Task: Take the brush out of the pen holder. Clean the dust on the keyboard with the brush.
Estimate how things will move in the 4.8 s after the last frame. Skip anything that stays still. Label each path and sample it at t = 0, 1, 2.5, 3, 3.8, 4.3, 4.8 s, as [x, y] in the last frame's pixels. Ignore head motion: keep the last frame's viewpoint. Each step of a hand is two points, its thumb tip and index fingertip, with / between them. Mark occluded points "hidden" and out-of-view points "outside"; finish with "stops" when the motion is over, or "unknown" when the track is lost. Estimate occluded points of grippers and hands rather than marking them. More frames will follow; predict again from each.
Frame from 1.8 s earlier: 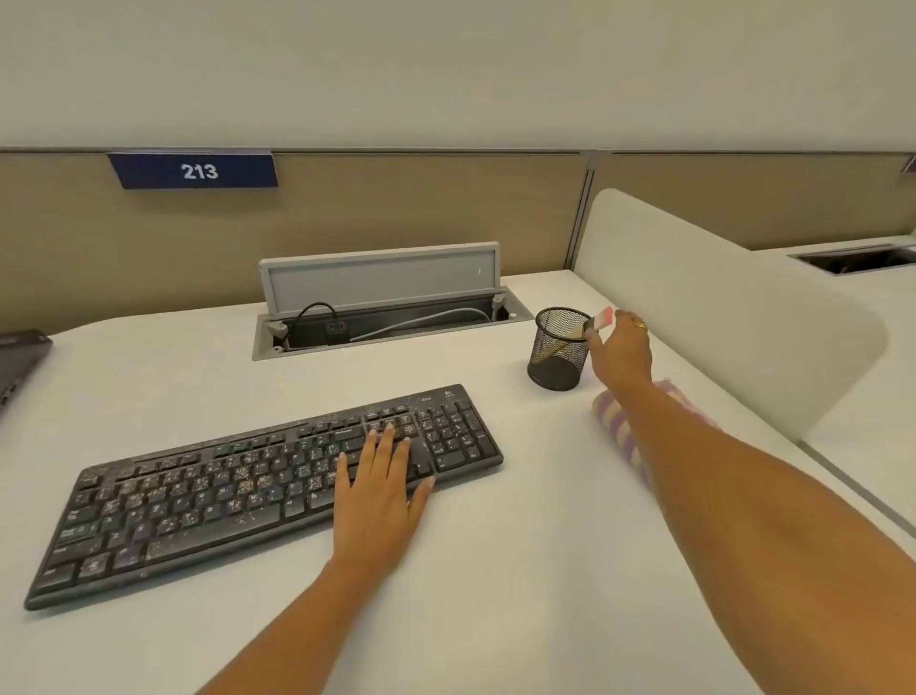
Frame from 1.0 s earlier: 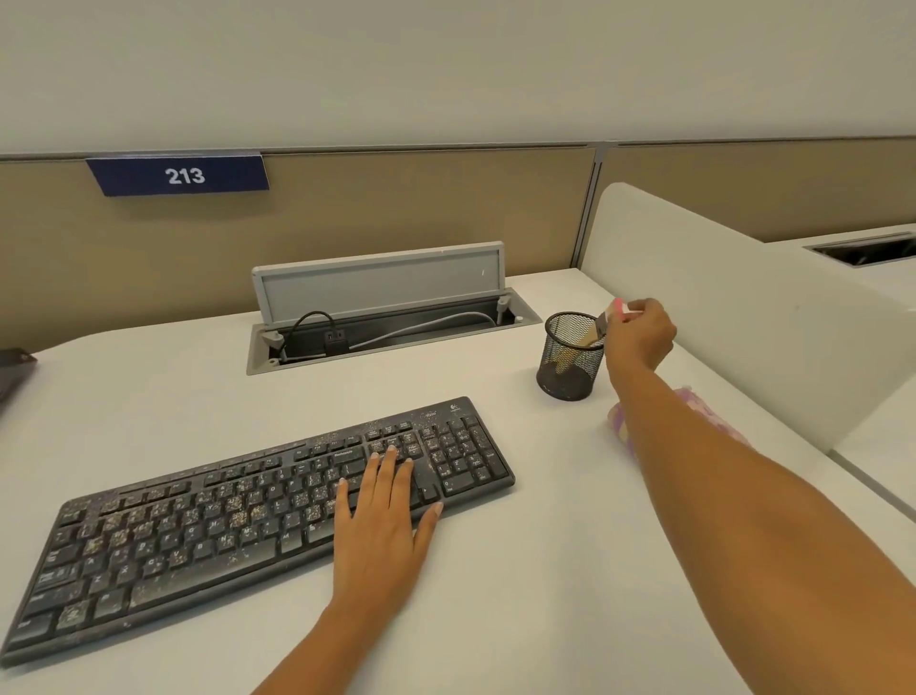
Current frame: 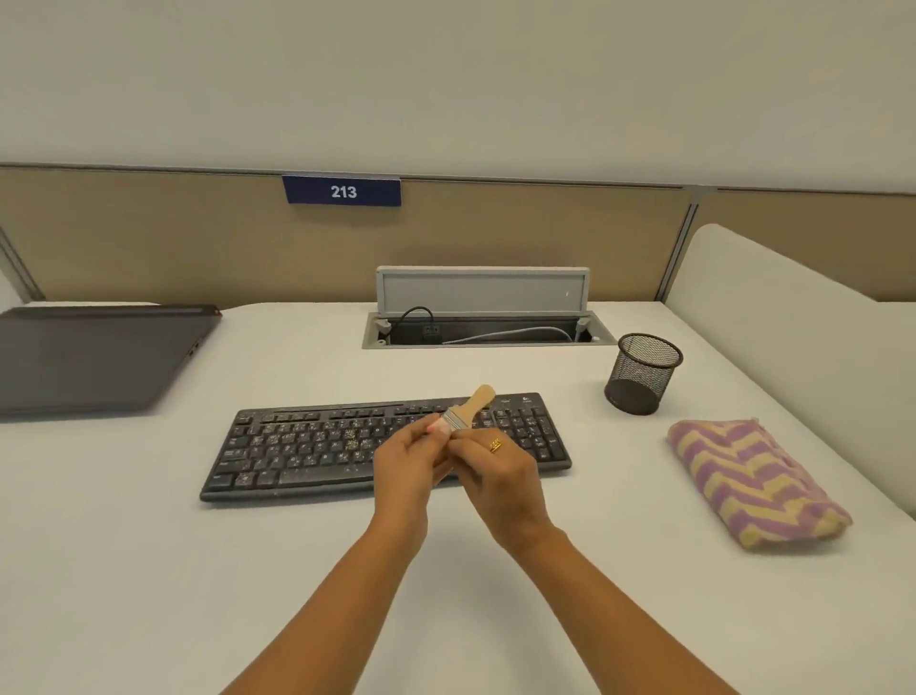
small wooden brush with pink bristles: [465, 411] [281, 402] [261, 376] [252, 380] [264, 362] [305, 357] [283, 366]
left hand: [445, 426]/[444, 419] [198, 465]/[200, 456] [236, 495]/[221, 437] stops
right hand: [450, 449]/[444, 441] [272, 395]/[284, 393] [258, 365]/[269, 367] [251, 367]/[260, 370] [263, 356]/[269, 354] [297, 354]/[307, 348] [272, 358]/[289, 356]

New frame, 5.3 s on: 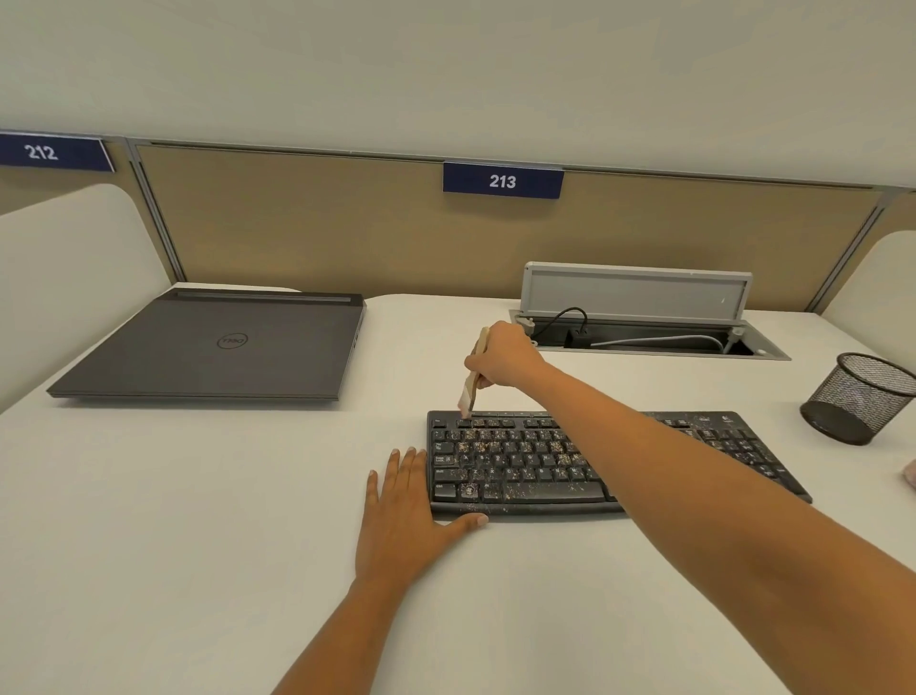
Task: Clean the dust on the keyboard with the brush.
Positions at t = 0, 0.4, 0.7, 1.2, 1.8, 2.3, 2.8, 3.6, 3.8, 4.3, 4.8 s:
small wooden brush with pink bristles: [472, 375] [471, 375] [484, 380] [509, 364] [550, 378] [539, 386] [588, 387] [646, 379] [606, 371] [625, 375] [650, 391]
left hand: [484, 509]/[422, 440] [484, 510]/[421, 440] [485, 513]/[421, 440] [484, 513]/[422, 440] [486, 515]/[420, 440] [487, 515]/[421, 441] [487, 517]/[421, 441] [515, 517]/[429, 432] stops
right hand: [470, 359]/[478, 361] [468, 360]/[475, 362] [477, 379]/[492, 365] [503, 353]/[517, 349] [545, 361]/[559, 360] [535, 385]/[535, 377] [580, 374]/[592, 362] [641, 362]/[653, 371] [610, 361]/[614, 363] [621, 372]/[623, 366] [645, 387]/[655, 381]

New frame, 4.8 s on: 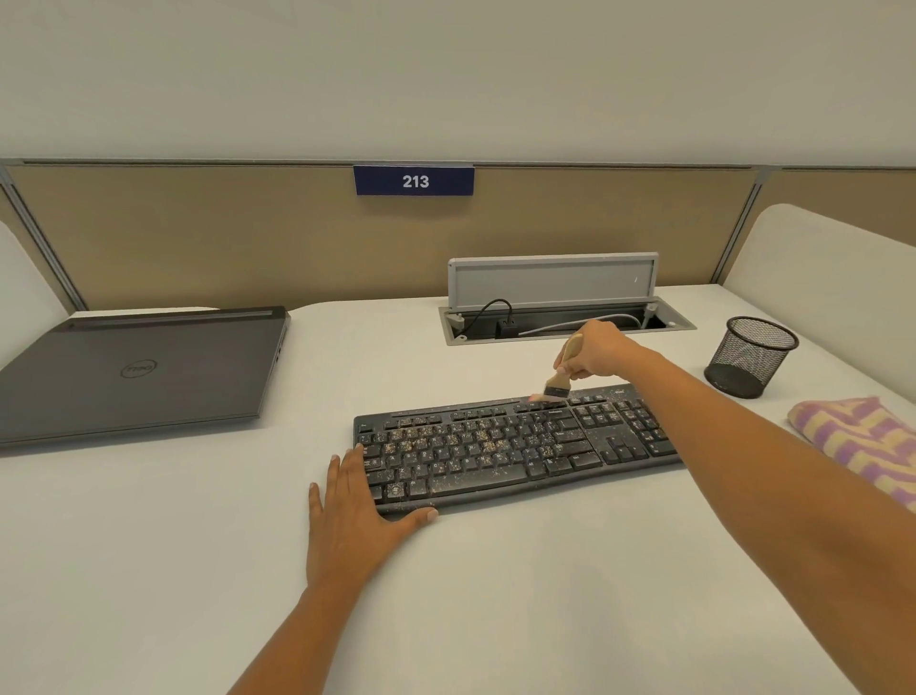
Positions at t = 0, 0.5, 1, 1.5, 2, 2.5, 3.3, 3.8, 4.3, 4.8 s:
small wooden brush with pink bristles: [564, 371] [573, 349] [619, 364] [624, 365] [631, 367] [565, 352] [397, 397] [384, 391] [386, 393] [414, 394]
left hand: [437, 511]/[356, 439] [435, 509]/[355, 440] [434, 507]/[354, 440] [439, 506]/[356, 439] [433, 504]/[354, 440] [433, 502]/[355, 437] [428, 505]/[337, 450] stops
right hand: [559, 368]/[568, 361] [570, 336]/[585, 340] [621, 352]/[634, 355] [624, 357]/[637, 359] [630, 356]/[643, 357] [571, 336]/[577, 344] [393, 393]/[393, 389] [384, 376]/[390, 387] [381, 378]/[389, 378] [405, 391]/[410, 386]

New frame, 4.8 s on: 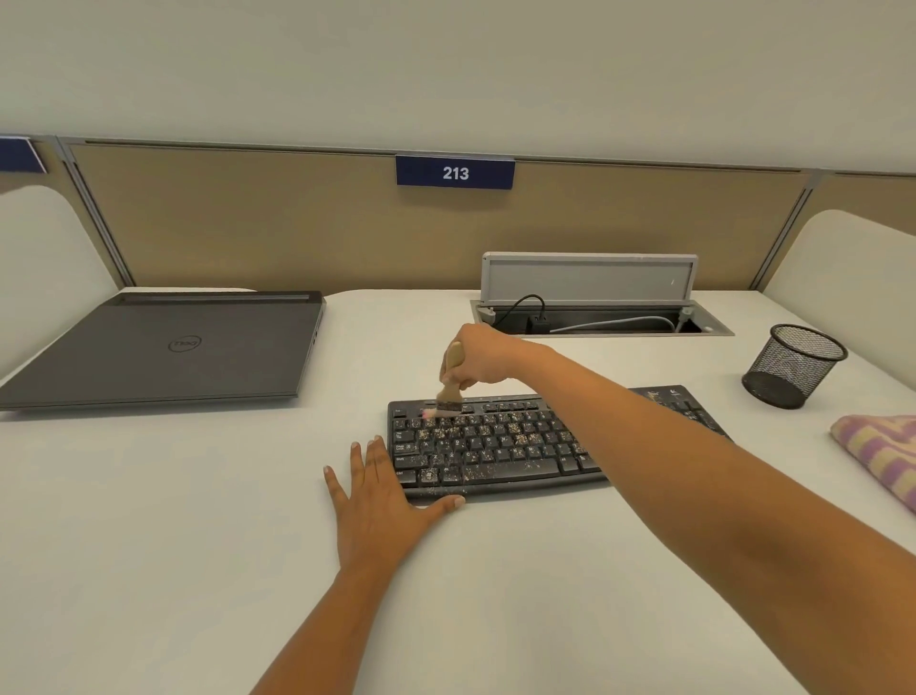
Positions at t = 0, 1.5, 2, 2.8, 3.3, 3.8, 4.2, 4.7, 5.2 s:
small wooden brush with pink bristles: [451, 383] [422, 378] [477, 377] [450, 356] [434, 371] [489, 379] [463, 360] [461, 361] [437, 369]
right hand: [443, 379]/[447, 375] [417, 369]/[417, 368] [463, 354]/[467, 357] [454, 335]/[455, 341] [430, 358]/[431, 359] [478, 372]/[485, 369] [470, 343]/[471, 354] [466, 340]/[470, 350] [433, 359]/[433, 358]

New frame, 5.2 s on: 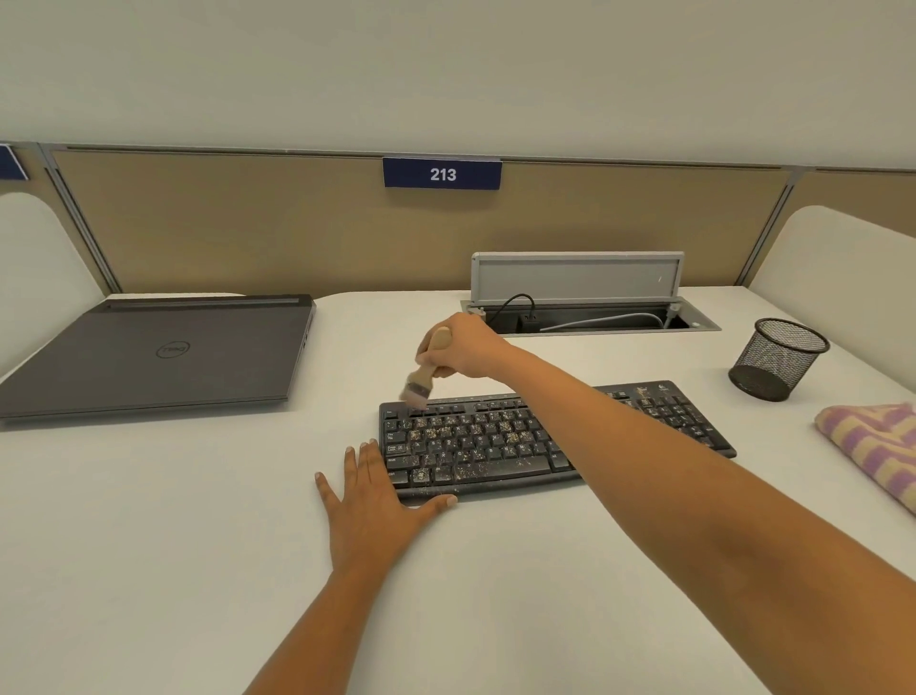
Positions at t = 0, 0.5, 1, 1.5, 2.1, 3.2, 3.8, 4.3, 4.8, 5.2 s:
small wooden brush with pink bristles: [426, 370] [488, 379] [471, 369] [462, 369] [475, 375] [491, 357] [477, 367] [524, 376] [502, 368] [499, 360]
right hand: [423, 360]/[423, 359] [479, 373]/[483, 370] [473, 343]/[478, 358] [462, 344]/[469, 355] [469, 368]/[474, 368] [491, 326]/[493, 342] [465, 355]/[477, 350] [510, 373]/[519, 370] [501, 347]/[501, 356] [497, 334]/[501, 347]

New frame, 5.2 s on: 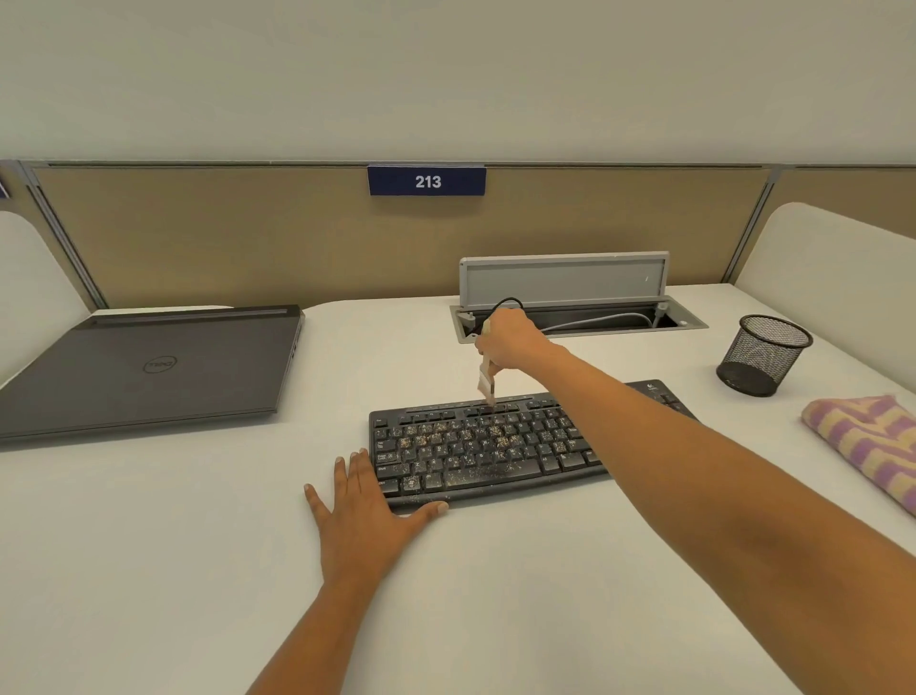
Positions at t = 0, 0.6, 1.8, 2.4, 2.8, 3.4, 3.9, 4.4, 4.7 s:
small wooden brush with pink bristles: [487, 365] [477, 374] [506, 376] [504, 374] [508, 381] [520, 362] [523, 361] [533, 377] [562, 377]
right hand: [484, 339]/[488, 352] [467, 368]/[473, 364] [498, 346]/[499, 362] [492, 345]/[498, 352] [498, 379]/[505, 368] [517, 343]/[522, 350] [515, 349]/[522, 355] [521, 371]/[533, 365] [551, 370]/[564, 365]

